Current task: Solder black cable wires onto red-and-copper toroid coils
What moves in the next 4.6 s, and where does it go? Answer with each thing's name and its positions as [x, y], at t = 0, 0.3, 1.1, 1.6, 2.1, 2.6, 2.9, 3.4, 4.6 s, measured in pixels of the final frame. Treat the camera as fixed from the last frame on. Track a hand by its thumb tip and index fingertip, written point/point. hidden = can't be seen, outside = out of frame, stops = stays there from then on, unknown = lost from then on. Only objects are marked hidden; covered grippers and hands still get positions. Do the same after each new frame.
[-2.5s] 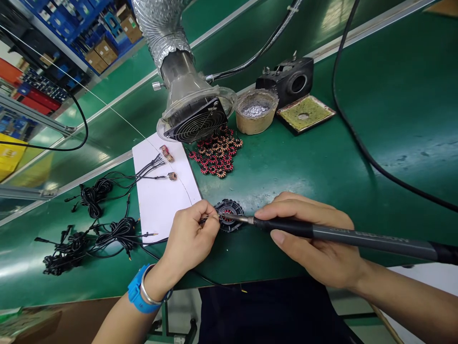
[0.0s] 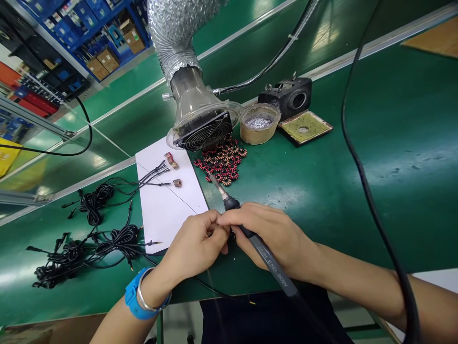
black and gray soldering iron: [261, 247] [285, 237] [300, 257] [370, 255] [364, 259] [365, 269] [369, 269] [374, 268] [360, 249]
round black fixture with toroid coil: [229, 232] [235, 224] stops
thin silver solder wire: [172, 191] [172, 189] [175, 191] [177, 197] [178, 196] [179, 196] [180, 197] [180, 196] [183, 190]
right hand: [239, 230]/[220, 226] [254, 222]/[239, 217] [262, 226]/[246, 214] [303, 245]/[292, 235] [300, 250]/[287, 240] [302, 256]/[285, 245] [305, 255]/[288, 244] [309, 249]/[294, 239] [291, 224]/[281, 204]

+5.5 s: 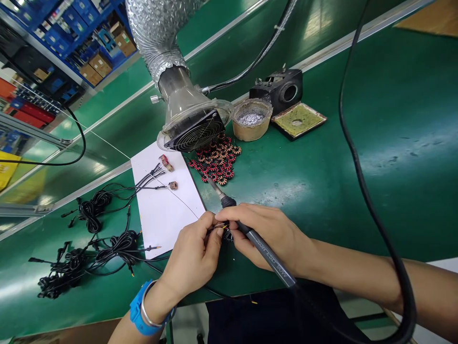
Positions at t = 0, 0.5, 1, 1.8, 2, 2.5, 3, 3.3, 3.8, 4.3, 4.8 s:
black and gray soldering iron: [261, 245] [291, 246] [344, 264] [266, 245] [257, 247] [255, 253] [305, 251] [347, 258] [353, 262] [345, 270] [353, 272]
thin silver solder wire: [175, 195] [174, 197] [172, 199] [170, 202] [170, 202] [169, 196] [170, 202] [171, 209] stops
right hand: [240, 230]/[218, 221] [252, 223]/[235, 210] [292, 253]/[273, 239] [239, 227]/[222, 226] [235, 228]/[215, 225] [228, 232]/[209, 228] [256, 220]/[241, 208] [288, 240]/[268, 222] [293, 247]/[278, 241] [292, 256]/[274, 247] [299, 256]/[279, 246]

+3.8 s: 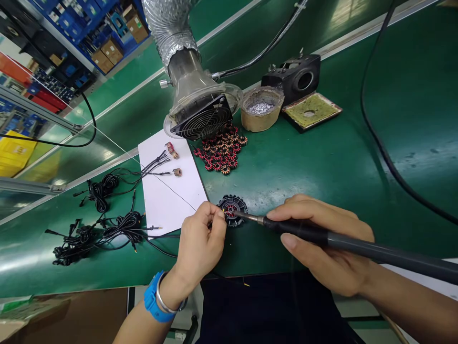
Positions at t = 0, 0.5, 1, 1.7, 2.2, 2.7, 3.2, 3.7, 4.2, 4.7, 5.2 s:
black and gray soldering iron: [342, 243] [333, 249] [341, 251] [353, 247] [276, 228] [260, 229] [259, 230] [260, 242] [290, 223] [268, 228] [274, 216]
right hand: [286, 230]/[272, 222] [285, 238]/[267, 227] [291, 237]/[272, 226] [295, 230]/[281, 212] [245, 211]/[229, 206] [234, 212]/[214, 211] [235, 214]/[218, 204] [239, 221]/[218, 218] [254, 203]/[238, 196] [243, 210]/[227, 202] [244, 207]/[230, 190]

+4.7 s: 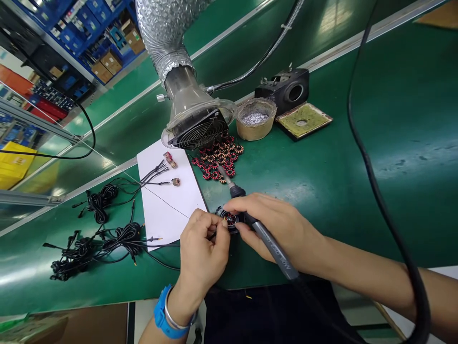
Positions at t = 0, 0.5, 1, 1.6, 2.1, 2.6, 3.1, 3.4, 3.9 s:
black and gray soldering iron: [268, 240] [273, 227] [272, 239] [315, 255] [351, 244] [344, 247] [344, 255] [347, 255] [343, 255]
thin silver solder wire: [166, 203] [166, 201] [169, 199] [173, 197] [175, 193] stops
right hand: [243, 222]/[226, 214] [243, 218]/[228, 201] [242, 220]/[229, 210] [265, 220]/[249, 204] [296, 234]/[285, 223] [290, 235]/[276, 226] [293, 240]/[276, 231] [297, 241]/[281, 232] [291, 242]/[275, 233]

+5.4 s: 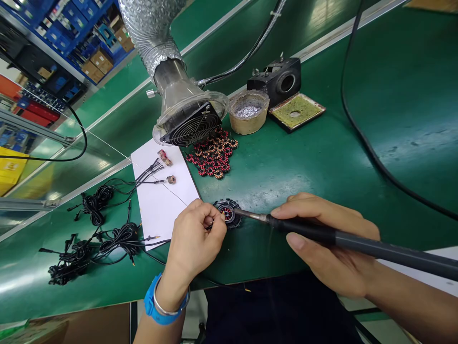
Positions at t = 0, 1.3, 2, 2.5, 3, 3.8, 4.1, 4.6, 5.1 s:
black and gray soldering iron: [347, 241] [374, 238] [386, 237] [321, 235] [254, 235] [252, 231] [254, 230] [258, 230] [260, 230]
thin silver solder wire: [170, 191] [175, 184] [176, 186] [175, 187] [168, 189] [162, 175] [169, 176] [172, 180] [173, 180]
left hand: [219, 217]/[221, 226] [214, 208]/[216, 223] [214, 208]/[217, 221] [215, 210]/[218, 222] [214, 214]/[218, 225] [217, 214]/[225, 217] stops
right hand: [291, 230]/[275, 220] [295, 228]/[279, 216] [298, 229]/[282, 216] [263, 210]/[250, 200] [232, 215]/[215, 215] [233, 210]/[219, 203] [233, 210]/[219, 202] [234, 213]/[221, 206] [236, 213]/[221, 207]

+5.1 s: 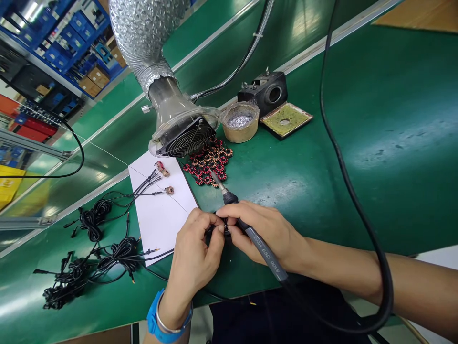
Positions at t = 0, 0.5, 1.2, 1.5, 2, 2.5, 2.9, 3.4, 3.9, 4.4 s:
black and gray soldering iron: [259, 243] [259, 243] [362, 126] [318, 98] [295, 105] stops
round black fixture with toroid coil: [225, 228] [225, 229] [224, 224] [223, 226] [229, 228] [234, 224] [215, 202] [207, 204] [217, 213] [214, 225]
black cable: [158, 256] [158, 256] [151, 263] [144, 270] [154, 267] [161, 260] [137, 269] [135, 266] [140, 264] [145, 262]
thin silver solder wire: [170, 195] [171, 195] [130, 191] [106, 182] [58, 166] stops
left hand: [218, 226]/[223, 229] [219, 226]/[225, 228] [217, 232]/[211, 220] [216, 241]/[197, 205] [228, 251]/[216, 200] [222, 239]/[214, 198] [205, 240]/[190, 213] [192, 224]/[198, 217] [198, 224]/[202, 218] [197, 220]/[203, 219]
right hand: [236, 223]/[220, 218] [233, 223]/[219, 218] [297, 120]/[284, 106] [280, 104]/[285, 90] [251, 194]/[252, 184] [230, 234]/[215, 223] [213, 208]/[195, 201] [198, 216]/[192, 199] [206, 223]/[198, 214] [213, 218]/[204, 222]

